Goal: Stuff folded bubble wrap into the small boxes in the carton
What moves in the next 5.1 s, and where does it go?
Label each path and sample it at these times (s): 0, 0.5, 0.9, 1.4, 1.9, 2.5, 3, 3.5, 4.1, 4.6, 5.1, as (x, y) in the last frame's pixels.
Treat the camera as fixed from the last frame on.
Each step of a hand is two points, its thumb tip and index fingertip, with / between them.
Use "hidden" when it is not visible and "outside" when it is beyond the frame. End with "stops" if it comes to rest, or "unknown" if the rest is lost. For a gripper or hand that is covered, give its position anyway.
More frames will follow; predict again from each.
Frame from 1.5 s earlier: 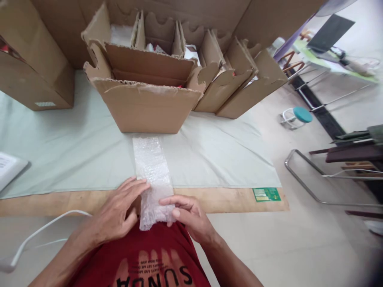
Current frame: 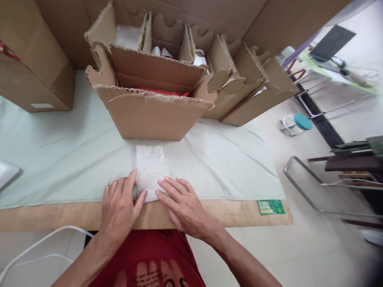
bubble wrap sheet: (152, 171) (151, 178) (150, 178) (151, 172) (145, 187) (146, 193) (155, 186) (193, 128) (188, 18) (123, 92) (124, 101)
left hand: (142, 188)/(138, 169) (138, 199)/(144, 194) (140, 187)/(139, 187) (131, 188)/(128, 176) (143, 190)/(140, 176) (151, 191)/(143, 176) (157, 186)/(160, 180) (146, 161)/(152, 159) (122, 120)/(132, 112) (121, 117)/(131, 112) (120, 120)/(131, 114)
right hand: (170, 203)/(156, 194) (165, 189)/(157, 188) (164, 183)/(161, 179) (161, 183)/(154, 180) (161, 190)/(160, 184) (149, 194)/(150, 187) (154, 188)/(156, 185) (197, 131)/(193, 130) (200, 39)/(208, 44) (127, 100)/(136, 106) (129, 108)/(134, 106)

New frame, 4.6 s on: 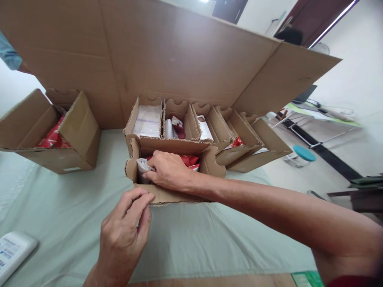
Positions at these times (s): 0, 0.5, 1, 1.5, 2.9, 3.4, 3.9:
bubble wrap sheet: (143, 167) (142, 171) (142, 176) (146, 175) hidden hidden hidden
small cardboard box with red packets: (172, 171) (172, 171) (172, 171) (172, 176) (70, 218) (64, 196) (84, 166)
left hand: (144, 201)/(153, 195) (143, 202)/(153, 197) (142, 203)/(148, 191) (147, 185)/(137, 165) (77, 282)/(35, 257) (106, 259)/(56, 239) (124, 204)/(90, 184)
right hand: (146, 173)/(153, 176) (146, 178)/(149, 171) (153, 175)/(151, 174) (208, 193)/(207, 174) (135, 186)/(134, 157) (110, 167)/(111, 145) (126, 180)/(124, 169)

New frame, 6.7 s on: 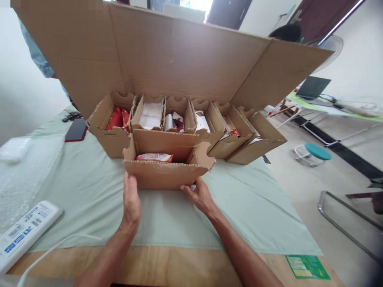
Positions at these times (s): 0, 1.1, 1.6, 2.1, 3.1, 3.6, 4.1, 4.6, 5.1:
bubble wrap sheet: (14, 149) (14, 149) (13, 141) (34, 150) (171, 202) (193, 218) (257, 204) (184, 222) (196, 224)
left hand: (133, 171)/(133, 160) (148, 231)/(154, 205) unknown
right hand: (181, 185)/(185, 176) (59, 177)/(50, 180) outside (39, 155)/(36, 149) (196, 204)/(198, 202) (228, 210)/(234, 209) (335, 200)/(361, 206) (234, 222)/(240, 225) (248, 223)/(249, 212)

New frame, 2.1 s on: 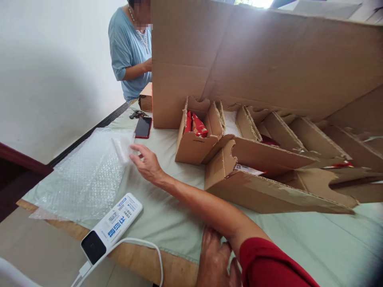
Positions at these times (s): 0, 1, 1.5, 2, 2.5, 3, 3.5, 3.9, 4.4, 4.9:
bubble wrap sheet: (123, 148) (285, 251) outside outside (307, 286) outside outside outside (286, 279) (283, 280)
left hand: (239, 262)/(243, 246) (246, 242)/(227, 216) (284, 284)/(265, 251) (288, 284)/(271, 277) outside/(308, 268) outside (297, 286)/outside (285, 246)/(278, 248) (243, 249)/(241, 251) (226, 221)/(213, 198)
right hand: (129, 154)/(126, 147) (344, 274)/(335, 267) outside unknown

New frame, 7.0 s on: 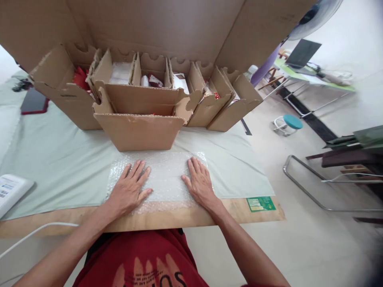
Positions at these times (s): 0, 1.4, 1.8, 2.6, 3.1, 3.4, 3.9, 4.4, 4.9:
bubble wrap sheet: (160, 182) (159, 182) (161, 176) (160, 181) (160, 187) (165, 211) (160, 219) (151, 190) (151, 187)
left hand: (149, 186)/(149, 168) (140, 203)/(147, 188) (116, 181)/(114, 182) (118, 181)/(107, 173) (107, 175)/(105, 163) (130, 159)/(132, 161) (150, 224)/(159, 209) (140, 211)/(137, 191) (140, 215)/(145, 212)
right hand: (182, 174)/(186, 161) (213, 184)/(208, 186) (208, 189)/(209, 175) (210, 177)/(212, 175) (203, 196)/(211, 201) (190, 246)/(189, 244) (181, 279)/(176, 283) (171, 185)/(153, 190) (160, 182)/(159, 163)

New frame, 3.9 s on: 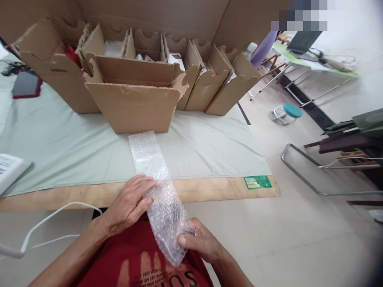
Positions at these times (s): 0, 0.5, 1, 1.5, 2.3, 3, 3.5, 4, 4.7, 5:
bubble wrap sheet: (159, 191) (149, 165) (150, 165) (149, 165) (147, 165) (149, 161) (151, 163) (150, 155) (156, 171) (164, 157)
left hand: (149, 197)/(158, 184) (139, 187)/(136, 169) (139, 191)/(144, 187) (139, 193)/(144, 190) (139, 196)/(143, 182) (137, 175)/(138, 171) (138, 178)/(141, 170) (139, 169)/(135, 160) (153, 172)/(152, 154) (140, 133)/(138, 110)
right hand: (180, 241)/(175, 248) (169, 158)/(151, 166) (158, 162)/(157, 143) (149, 157)/(140, 145) (160, 200)/(151, 184) (163, 180)/(159, 171) (158, 170)/(151, 166) (157, 161)/(153, 156) (156, 170)/(151, 162) (173, 149)/(169, 146)

